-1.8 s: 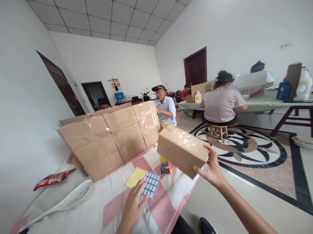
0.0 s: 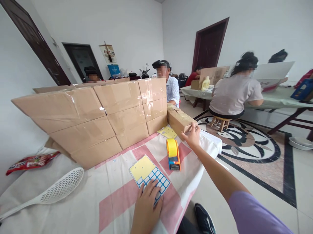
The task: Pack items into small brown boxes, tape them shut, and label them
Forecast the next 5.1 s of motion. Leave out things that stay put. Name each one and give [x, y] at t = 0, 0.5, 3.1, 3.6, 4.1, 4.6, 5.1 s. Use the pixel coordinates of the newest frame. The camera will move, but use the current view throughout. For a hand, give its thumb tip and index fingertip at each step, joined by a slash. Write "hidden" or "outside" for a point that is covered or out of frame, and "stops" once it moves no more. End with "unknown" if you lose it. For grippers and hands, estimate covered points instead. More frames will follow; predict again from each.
small brown box with flaps: [58, 148] [58, 148] [58, 148] [58, 148] [58, 148] [58, 148] [98, 198]
red snack packet: [32, 162] [32, 162] [32, 162] [30, 160] outside [25, 191] [87, 193]
left hand: [159, 196]/[162, 191] [159, 196]/[161, 192] [40, 174]/[41, 175] [40, 159]/[41, 158] unknown

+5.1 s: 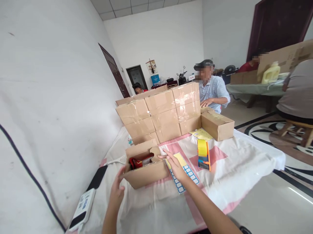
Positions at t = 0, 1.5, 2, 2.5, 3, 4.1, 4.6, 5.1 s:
tape dispenser with yellow tape: [203, 155] [189, 164] [184, 168] [209, 178] [206, 157] stops
strip of clear tape: hidden hidden hidden [152, 197] [139, 159] [149, 156] [147, 156] [145, 158]
left hand: [122, 183]/[121, 170] [174, 173]/[170, 164] [182, 200]/[184, 206] [152, 193]/[154, 201] [132, 160]/[128, 152] [145, 167]/[143, 159] [145, 166]/[144, 157] [161, 177]/[163, 173]
right hand: [168, 156]/[163, 148] [189, 158]/[188, 158] [194, 160]/[192, 171] [222, 164]/[215, 165] [207, 144]/[209, 150] unknown

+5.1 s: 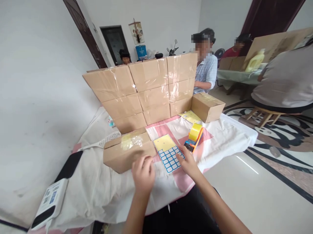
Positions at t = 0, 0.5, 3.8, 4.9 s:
sheet of blue-bordered labels: [169, 153] [178, 176] [168, 141] [169, 138]
small blue-bordered label: hidden [166, 167] [151, 187] [162, 184]
left hand: [151, 161]/[152, 157] [162, 169]/[154, 159] [144, 189]/[139, 187] [150, 198]/[150, 193]
right hand: [177, 154]/[176, 148] [178, 161]/[179, 152] [173, 136]/[171, 129] [164, 184]/[165, 184]

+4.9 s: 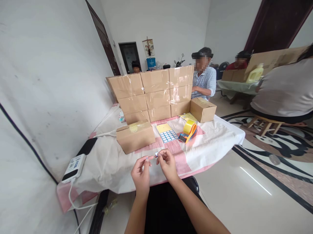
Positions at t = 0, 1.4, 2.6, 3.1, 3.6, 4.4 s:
small brown box with flaps: [135, 136] [135, 136] [135, 136] [135, 135] [131, 141] [128, 143]
small blue-bordered label: [156, 155] [159, 153] [157, 129] [157, 128] [158, 127] [149, 136]
left hand: [147, 159]/[148, 158] [100, 159]/[104, 158] [139, 129]/[139, 129] [147, 124]/[148, 123] [133, 124]/[131, 124] [128, 129]/[125, 129]
right hand: [158, 154]/[159, 156] [159, 153]/[161, 155] [157, 128]/[157, 130] [157, 128]/[156, 129] [158, 129]/[158, 127] [152, 138]/[150, 138]

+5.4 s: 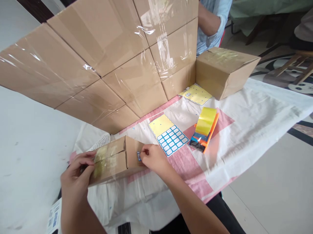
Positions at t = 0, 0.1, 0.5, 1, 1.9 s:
left hand: [96, 163]/[91, 166] [96, 163]/[91, 166] [96, 162]/[92, 166] [95, 162]/[90, 168] [94, 159]/[87, 148]

